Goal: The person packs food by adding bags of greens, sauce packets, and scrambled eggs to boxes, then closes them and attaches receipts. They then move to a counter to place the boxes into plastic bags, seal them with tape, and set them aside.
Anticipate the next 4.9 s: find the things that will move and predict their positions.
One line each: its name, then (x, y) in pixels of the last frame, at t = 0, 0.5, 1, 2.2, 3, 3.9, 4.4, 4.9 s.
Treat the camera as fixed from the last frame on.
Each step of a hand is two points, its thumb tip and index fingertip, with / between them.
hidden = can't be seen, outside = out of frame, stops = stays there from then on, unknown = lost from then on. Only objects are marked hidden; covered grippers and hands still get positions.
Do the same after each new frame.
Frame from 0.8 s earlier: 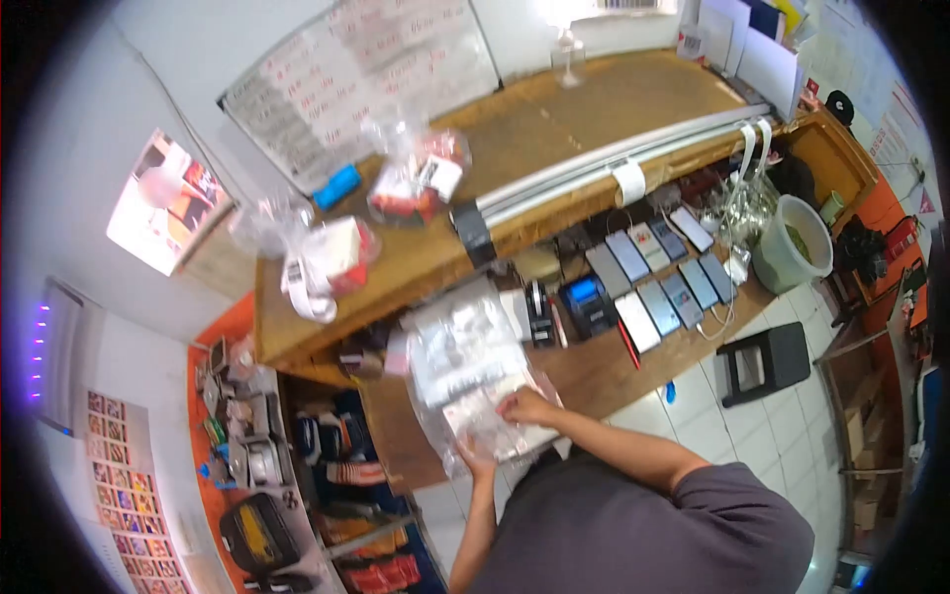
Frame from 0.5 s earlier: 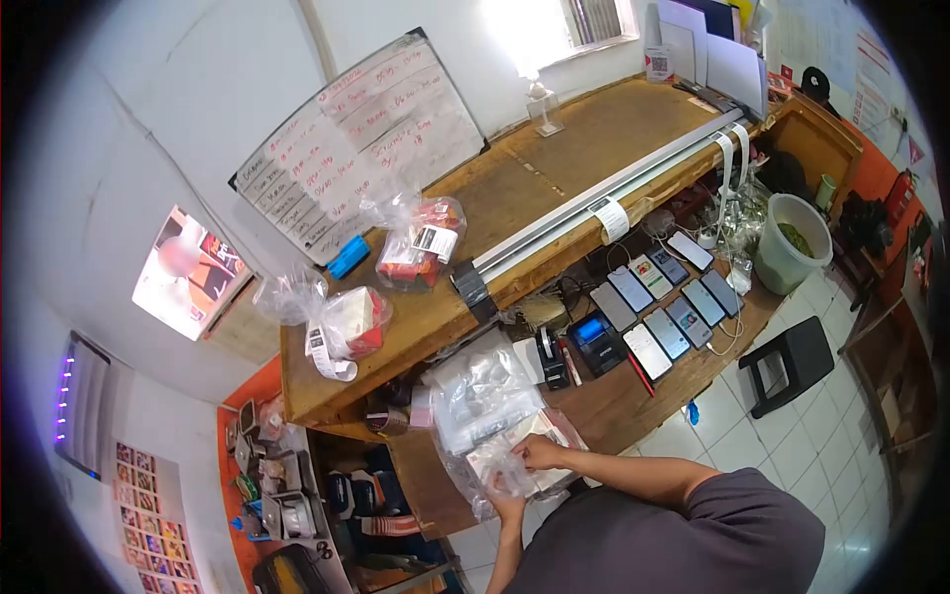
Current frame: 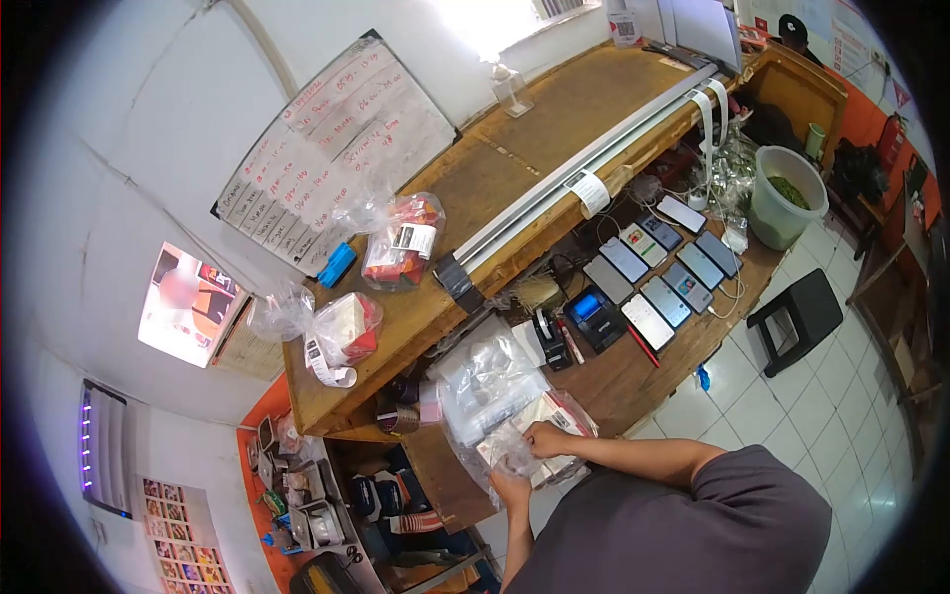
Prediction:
long white printed receipt: (589, 193) (589, 193) (589, 193) (578, 200) (572, 391) (580, 376) (582, 383) (593, 389)
left hand: (516, 460)/(514, 458) (529, 453)/(517, 443) (530, 450)/(521, 446) (586, 412)/(581, 415) (573, 394)/(569, 391) (580, 373)/(578, 370) (577, 363)/(583, 368) (577, 383)/(581, 385)
right hand: (533, 452)/(529, 449) (543, 444)/(540, 442) (532, 440)/(531, 438) (592, 205)/(596, 197) (590, 382)/(590, 377) (562, 353)/(563, 355) (591, 392)/(597, 397) (612, 392)/(619, 396)

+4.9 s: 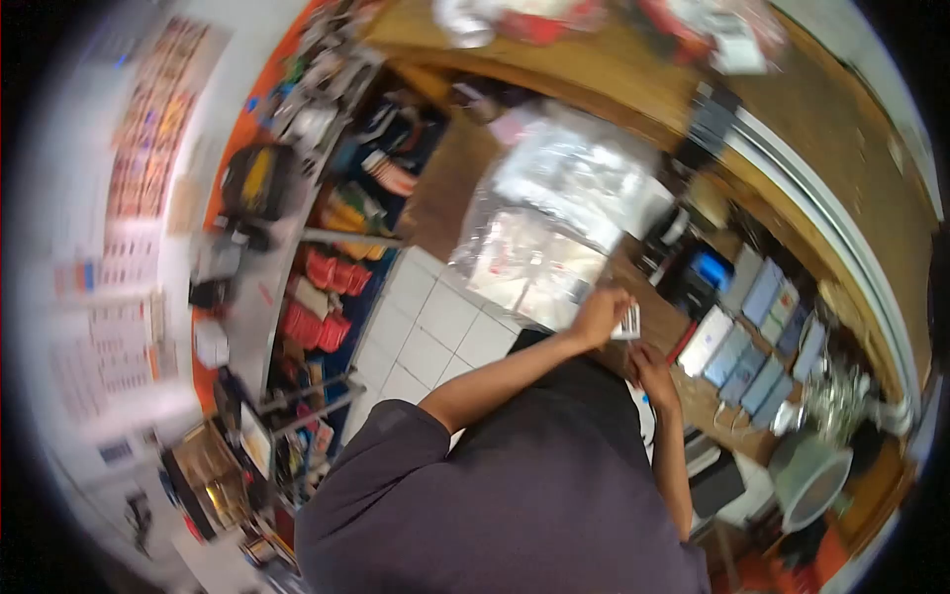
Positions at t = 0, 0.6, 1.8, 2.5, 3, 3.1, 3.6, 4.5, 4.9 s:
large clear bag of red-and-white food boxes: (531, 267) (534, 263) (866, 214) (870, 146) (844, 155) (846, 157) (854, 152) stops
long white printed receipt: (626, 322) (515, 304) (895, 337) (921, 226) (878, 203) (879, 204) (888, 203) stops
small clear bag with red food box and receipt: (712, 30) (712, 30) (712, 30) (712, 30) (712, 30) (712, 30) (712, 30) outside hidden
left hand: (628, 303)/(626, 306) (497, 287)/(496, 279) (473, 200)/(479, 189) (466, 168)/(471, 163) (408, 5)/(403, 3) (407, 7)/(400, 2) (416, 13)/(409, 1) outside outside
right hand: (629, 348)/(627, 357) (538, 312)/(551, 311) unknown

